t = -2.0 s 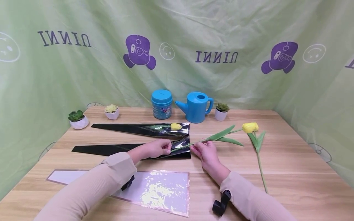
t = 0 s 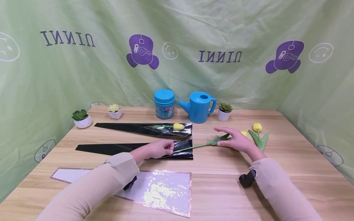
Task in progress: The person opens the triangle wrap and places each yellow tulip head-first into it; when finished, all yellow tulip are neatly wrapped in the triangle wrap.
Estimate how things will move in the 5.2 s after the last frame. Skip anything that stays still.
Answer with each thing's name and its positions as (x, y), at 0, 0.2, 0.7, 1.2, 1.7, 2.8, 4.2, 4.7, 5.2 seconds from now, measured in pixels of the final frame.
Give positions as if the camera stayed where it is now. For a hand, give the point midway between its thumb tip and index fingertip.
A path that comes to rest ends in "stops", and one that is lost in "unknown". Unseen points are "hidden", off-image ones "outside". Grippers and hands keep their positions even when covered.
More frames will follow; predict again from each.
yellow tulip: (209, 144) (209, 144) (208, 144) (209, 144) (208, 146) (191, 149) (181, 150) stops
right hand: (217, 136) (217, 138) (217, 143) (217, 144) (219, 143) (201, 146) (190, 147) (202, 150) (206, 154)

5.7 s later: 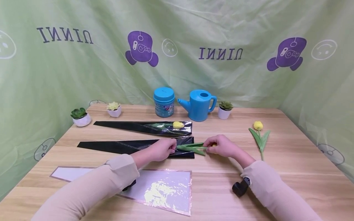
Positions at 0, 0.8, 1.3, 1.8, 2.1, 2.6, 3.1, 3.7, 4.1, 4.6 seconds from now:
yellow tulip: (179, 147) (168, 148) (164, 147) (163, 147) (163, 148) (157, 147) (146, 147) (140, 145) stops
right hand: (206, 150) (195, 149) (191, 149) (203, 149) (204, 149) (197, 145) (189, 145) (183, 145) (180, 145) (188, 145)

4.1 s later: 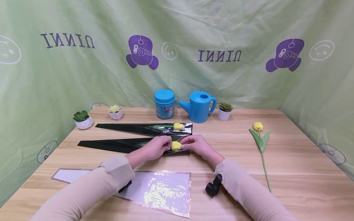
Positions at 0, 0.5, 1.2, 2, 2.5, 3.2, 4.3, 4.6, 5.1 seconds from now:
white triangle wrap: (139, 188) (139, 188) (139, 188) (138, 184) (138, 173) (137, 170) (136, 168) stops
yellow tulip: (262, 152) (262, 152) (262, 152) (261, 153) (261, 152) (260, 144) (231, 147) (223, 150) (213, 156)
left hand: (170, 149) (170, 150) (176, 172) (176, 192) (176, 182) (176, 177) (177, 171) stops
right hand: (181, 146) (189, 146) (250, 144) (262, 159) (263, 160) (259, 148) (228, 151) (220, 154) (208, 160)

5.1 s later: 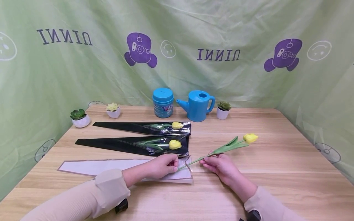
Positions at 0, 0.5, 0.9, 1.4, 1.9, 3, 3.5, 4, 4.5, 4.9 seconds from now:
yellow tulip: (212, 155) (203, 158) (201, 160) (200, 164) (201, 165) (201, 165) (200, 165) (196, 165) (187, 167) (177, 168)
right hand: (207, 159) (197, 163) (194, 165) (194, 173) (204, 159) (222, 161) (222, 162) (219, 163) (211, 166) (202, 168)

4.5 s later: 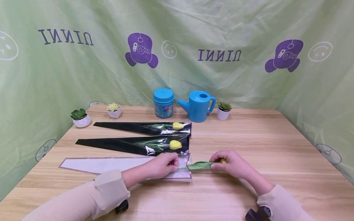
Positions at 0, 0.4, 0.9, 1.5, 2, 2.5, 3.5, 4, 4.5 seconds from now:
yellow tulip: (187, 168) (178, 169) (168, 169) (163, 169) (159, 170) (158, 170) (155, 170) (143, 169) (139, 169)
right hand: (211, 167) (203, 169) (193, 170) (188, 170) (184, 170) (193, 170) (192, 169) (184, 169) (179, 169)

